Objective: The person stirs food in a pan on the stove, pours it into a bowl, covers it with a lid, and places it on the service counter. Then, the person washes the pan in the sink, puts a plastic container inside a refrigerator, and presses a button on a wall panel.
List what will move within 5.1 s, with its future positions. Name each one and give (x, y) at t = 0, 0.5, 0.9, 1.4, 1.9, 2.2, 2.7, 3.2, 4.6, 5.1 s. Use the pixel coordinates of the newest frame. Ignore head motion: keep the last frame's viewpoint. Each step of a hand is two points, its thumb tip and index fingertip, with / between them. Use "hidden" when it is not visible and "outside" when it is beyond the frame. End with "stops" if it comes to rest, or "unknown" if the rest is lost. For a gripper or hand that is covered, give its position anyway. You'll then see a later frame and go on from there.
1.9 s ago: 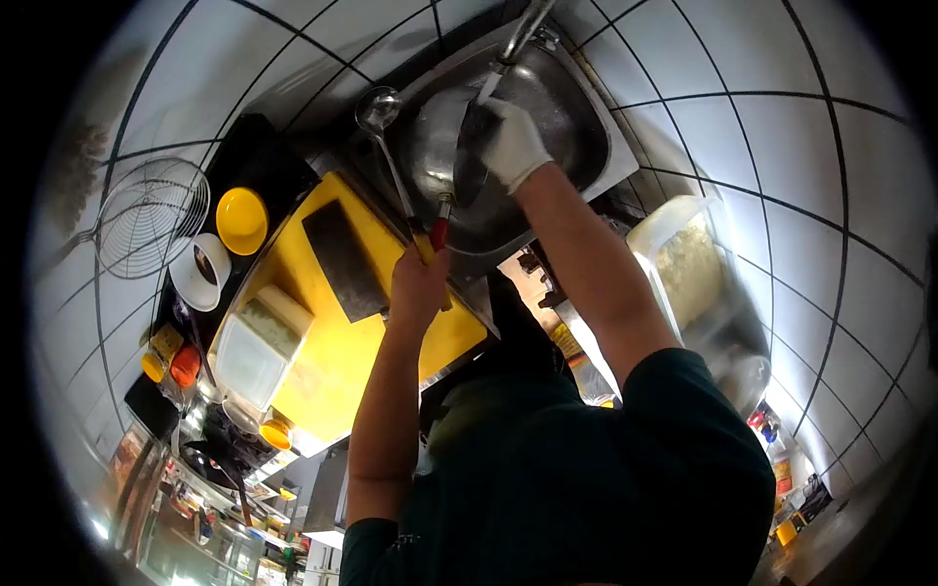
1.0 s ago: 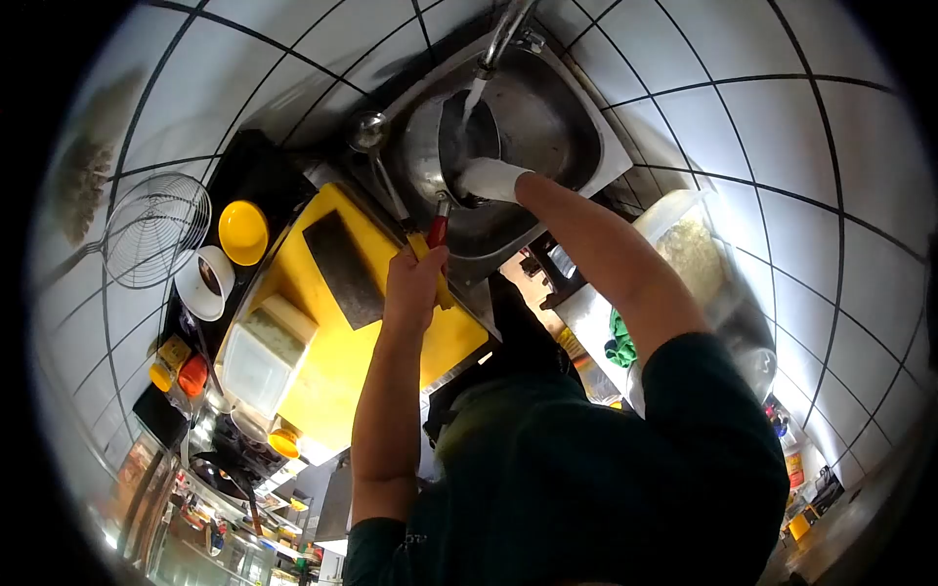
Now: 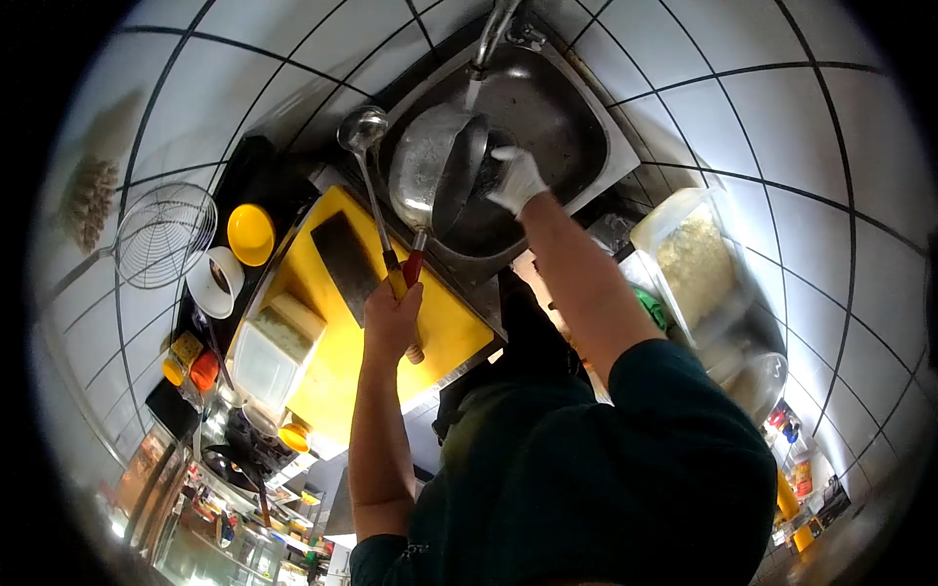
steel pan with red handle: (437, 170) (472, 155) (428, 149) (400, 147) (384, 169) (399, 167) (413, 223) (254, 438) (255, 451) (255, 451)
steel ladle with yellow handle: (372, 193) (431, 158) (370, 170) (335, 188) (310, 216) (328, 217) (407, 261) (268, 477) (263, 458) (263, 458)
dark scouring pad: (494, 158) (471, 96) (516, 69) (543, 121) (544, 130) stops
round metal sink strainer: hidden hidden (491, 151) (491, 151) (490, 152) (473, 157) (450, 178) (429, 200) stops
left hand: (418, 285)/(409, 280) (444, 252)/(432, 243) (421, 260)/(406, 259) (403, 280)/(395, 275) (390, 305)/(388, 307) (397, 312)/(390, 309) (425, 346)/(400, 310) (338, 527)/(319, 513) (275, 479)/(264, 465) (272, 414)/(273, 391)
right hand: (494, 149)/(477, 148) (479, 104)/(474, 85) (530, 76)/(528, 59) (518, 146)/(515, 139) (480, 147)/(475, 147) (463, 156)/(461, 155) (497, 199)/(499, 173) (470, 300)/(484, 263) (325, 403)/(324, 368) (265, 396)/(273, 364)

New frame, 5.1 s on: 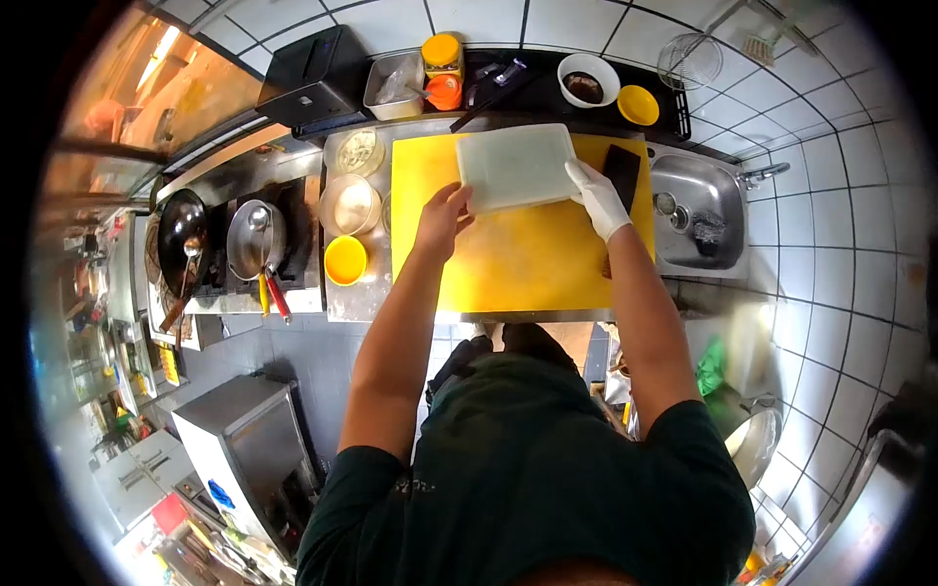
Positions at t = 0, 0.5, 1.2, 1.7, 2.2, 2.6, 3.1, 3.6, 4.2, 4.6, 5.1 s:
stack of two lidded plastic containers: (516, 167) (424, 280) (428, 276) (447, 269) (356, 359) (278, 449) (216, 444) (176, 436) (152, 425) (146, 430) (124, 407)
left hand: (468, 190)/(461, 184) (415, 332)/(411, 312) (397, 307)/(402, 301) (415, 299)/(424, 288) (328, 408)/(336, 382) (249, 477)/(265, 465) (204, 465)/(212, 449) (169, 458)/(177, 444) (149, 446)/(155, 434) (145, 448)/(150, 438) (117, 421)/(125, 415)
right hand: (570, 162)/(562, 161) (452, 237)/(458, 223) (597, 257)/(617, 224) (460, 272)/(461, 262) (354, 380)/(354, 362) (270, 461)/(269, 447) (197, 449)/(201, 438) (154, 436)/(161, 421) (134, 426)/(140, 412) (129, 429)/(135, 420) (113, 402)/(118, 394)

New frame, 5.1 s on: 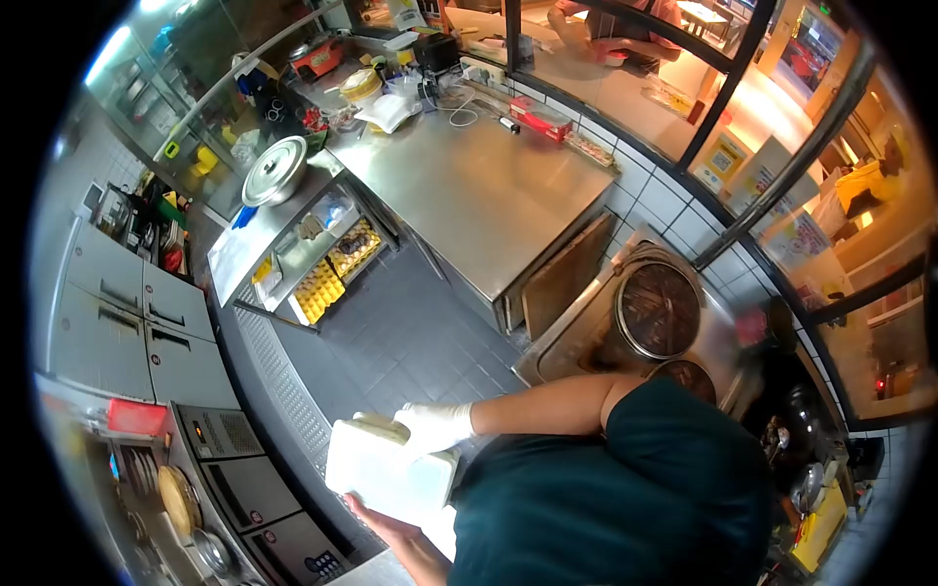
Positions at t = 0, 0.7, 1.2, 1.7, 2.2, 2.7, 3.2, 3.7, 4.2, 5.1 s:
stack of two lidded plastic containers: (388, 469) (255, 331) (174, 329) (135, 331) (128, 331) (122, 329) (121, 314) (109, 279) (98, 261) (95, 269)
grey upper right refrigerator door: (108, 271) (108, 271) (108, 271) (108, 271) (108, 271) (108, 271) (98, 274) (107, 227) (111, 216) (104, 218)
left hand: (346, 498)/(354, 470) (259, 375)/(273, 360) (177, 357)/(188, 350) (145, 350)/(150, 345) (127, 348)/(133, 340) (119, 340)/(125, 334) (118, 315)/(124, 314) (107, 287)/(113, 285) (99, 267)/(102, 264) (95, 274)/(98, 273)
right hand: (399, 468)/(405, 438) (246, 311)/(252, 311) (164, 308)/(172, 311) (124, 306)/(130, 311) (122, 292)/(125, 294) (113, 291)/(112, 288) (110, 295)/(110, 293) (128, 251)/(130, 247) (138, 238)/(138, 229) (136, 241)/(136, 233)

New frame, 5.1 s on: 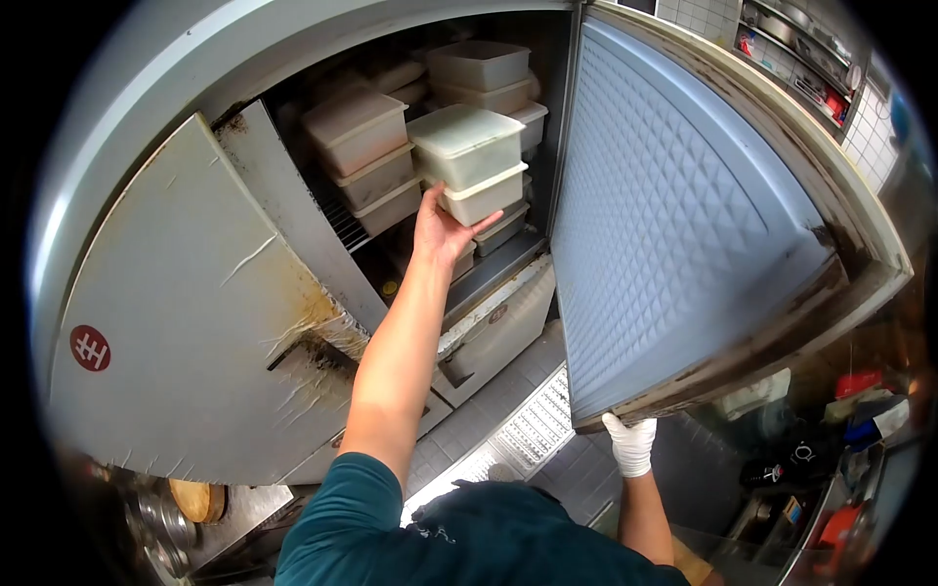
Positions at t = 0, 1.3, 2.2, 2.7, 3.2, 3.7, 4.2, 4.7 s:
grey upper right refrigerator door: (703, 220) (335, 337) (173, 560) hidden hidden hidden hidden hidden
left hand: (444, 183)/(462, 176) outside outside outside (213, 578)/(215, 583) outside outside outside
right hand: (600, 419)/(631, 387) (378, 342)/(405, 310) (169, 547)/(150, 530) unknown

